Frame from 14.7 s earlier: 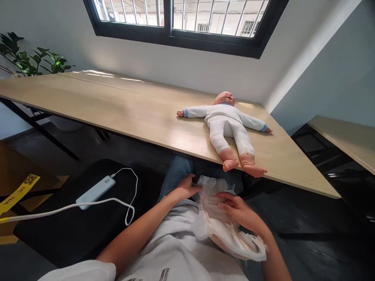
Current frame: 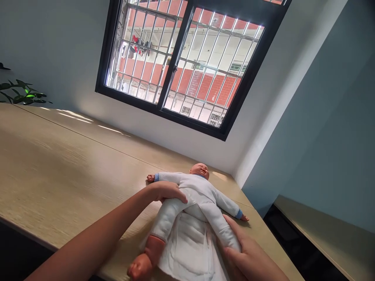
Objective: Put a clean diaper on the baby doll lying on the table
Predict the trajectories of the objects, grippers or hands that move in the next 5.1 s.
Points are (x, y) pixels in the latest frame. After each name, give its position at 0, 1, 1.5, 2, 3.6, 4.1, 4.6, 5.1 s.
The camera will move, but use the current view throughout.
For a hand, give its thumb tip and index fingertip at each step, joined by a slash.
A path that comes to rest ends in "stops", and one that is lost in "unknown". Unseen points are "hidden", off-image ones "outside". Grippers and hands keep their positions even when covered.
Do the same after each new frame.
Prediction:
white printed diaper: (190, 248) (206, 218) (199, 199) (201, 199) (197, 204) (199, 210) stops
right hand: (228, 247)/(220, 214) (218, 233)/(209, 227) (209, 197)/(203, 193) (211, 201)/(207, 195) (205, 192)/(202, 196) unknown

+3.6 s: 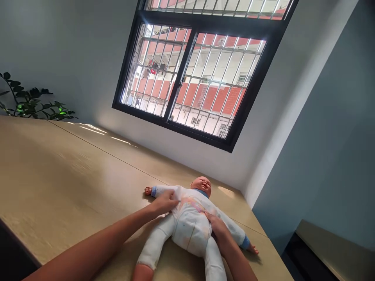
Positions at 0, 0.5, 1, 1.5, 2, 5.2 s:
white printed diaper: (192, 224) (192, 232) (192, 231) (191, 232) (192, 231) (191, 225)
left hand: (178, 203)/(178, 201) (206, 218)/(203, 219) (209, 228)/(203, 219) (206, 231)/(208, 225) (205, 230)/(207, 231) (213, 232)/(214, 233)

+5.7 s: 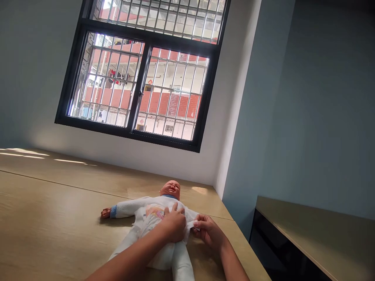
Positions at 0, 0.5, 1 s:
white printed diaper: (158, 231) (157, 231) (161, 240)
left hand: (182, 232)/(183, 232) (184, 229)/(186, 215) (173, 224)/(183, 204)
right hand: (195, 225)/(198, 225) (181, 219)/(181, 217) (173, 217)/(176, 220)

